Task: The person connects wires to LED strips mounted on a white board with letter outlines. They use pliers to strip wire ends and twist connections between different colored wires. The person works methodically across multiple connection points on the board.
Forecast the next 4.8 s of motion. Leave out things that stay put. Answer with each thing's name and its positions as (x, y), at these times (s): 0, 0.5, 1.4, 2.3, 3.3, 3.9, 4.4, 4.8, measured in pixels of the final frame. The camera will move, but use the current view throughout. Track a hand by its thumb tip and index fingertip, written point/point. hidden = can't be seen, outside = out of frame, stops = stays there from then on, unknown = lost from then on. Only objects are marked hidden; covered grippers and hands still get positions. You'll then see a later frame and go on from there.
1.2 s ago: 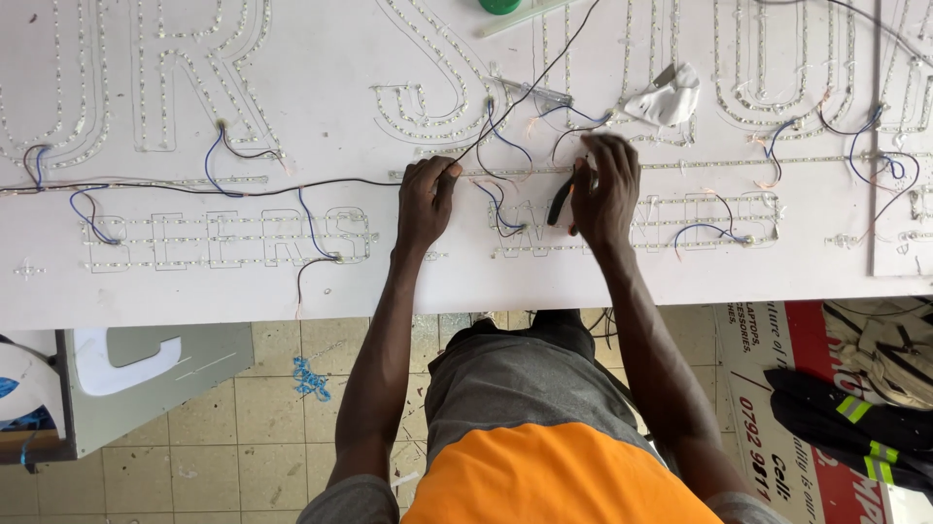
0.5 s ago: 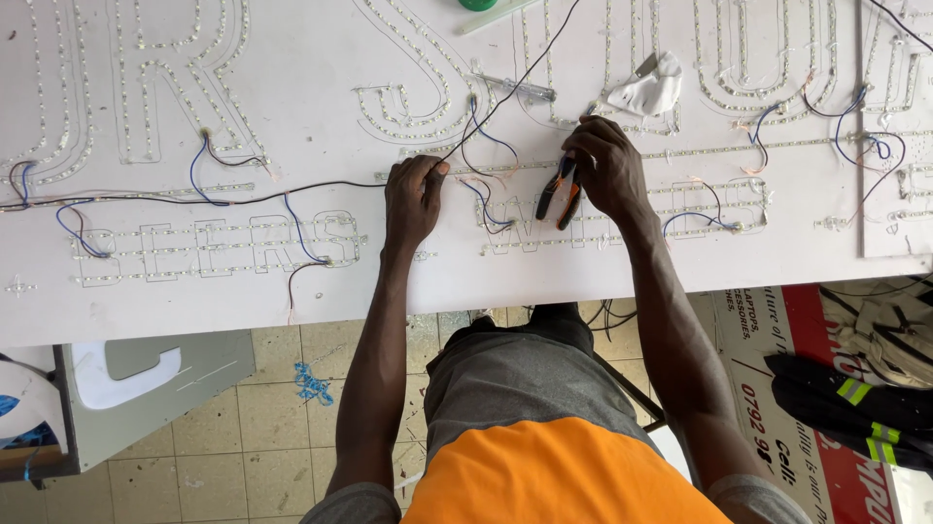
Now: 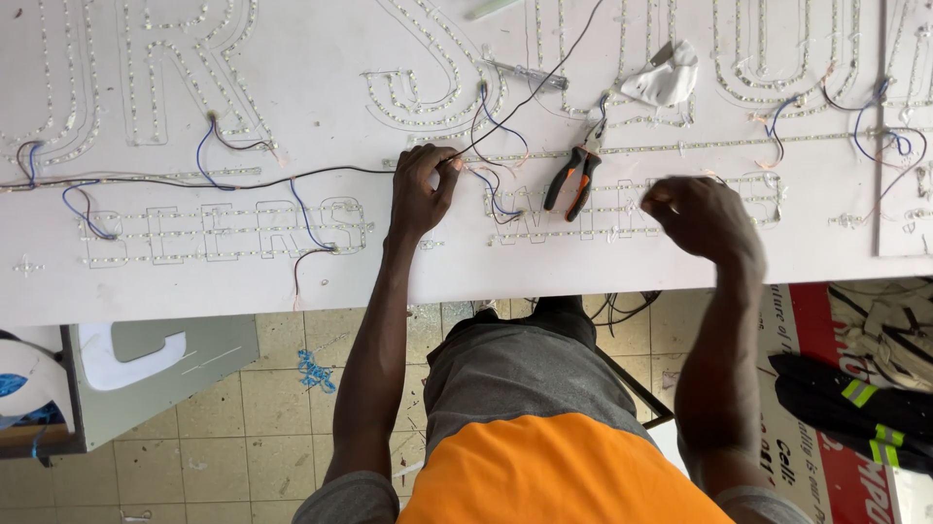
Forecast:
pliers with black and orange handles: (580, 167) (580, 167) (576, 165) (647, 189) (473, 229) (467, 163) (465, 161) (529, 158)
long black wire: (455, 157) (464, 155) (436, 171) (446, 174) (453, 171) (422, 176) (427, 176) (444, 173)
left hand: (462, 158)/(462, 160) (471, 166)/(469, 165) (433, 170)/(434, 150) (426, 188)/(451, 169) (425, 173)/(449, 180) (412, 176)/(410, 183) (424, 182)/(424, 168) (418, 175)/(441, 174)
right hand: (652, 207)/(648, 208) (481, 201)/(497, 172) (543, 191)/(594, 141) (619, 216)/(604, 175) (472, 239)/(462, 214) (464, 176)/(468, 153) (462, 173)/(467, 149) (513, 176)/(527, 136)

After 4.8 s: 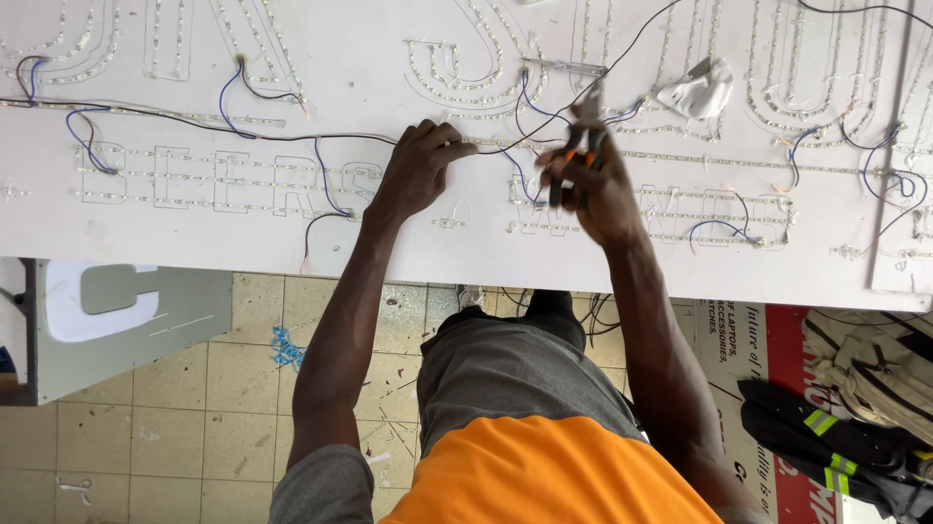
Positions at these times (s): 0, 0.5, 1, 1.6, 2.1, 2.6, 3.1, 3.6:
pliers with black and orange handles: (580, 143) (521, 196) (514, 184) (516, 175) (507, 173) (502, 172) (507, 171) (517, 164)
left hand: (451, 152)/(474, 154) (448, 154)/(487, 153) (440, 148)/(481, 143) (442, 156)/(479, 154) (450, 148)/(466, 132) (454, 145)/(462, 137) (448, 145)/(458, 139) (491, 162)/(484, 169)
right hand: (556, 161)/(573, 124) (517, 224)/(510, 182) (511, 211)/(508, 167) (510, 193)/(511, 159) (499, 200)/(494, 168) (482, 178)/(495, 170) (496, 195)/(499, 168) (505, 192)/(503, 159)

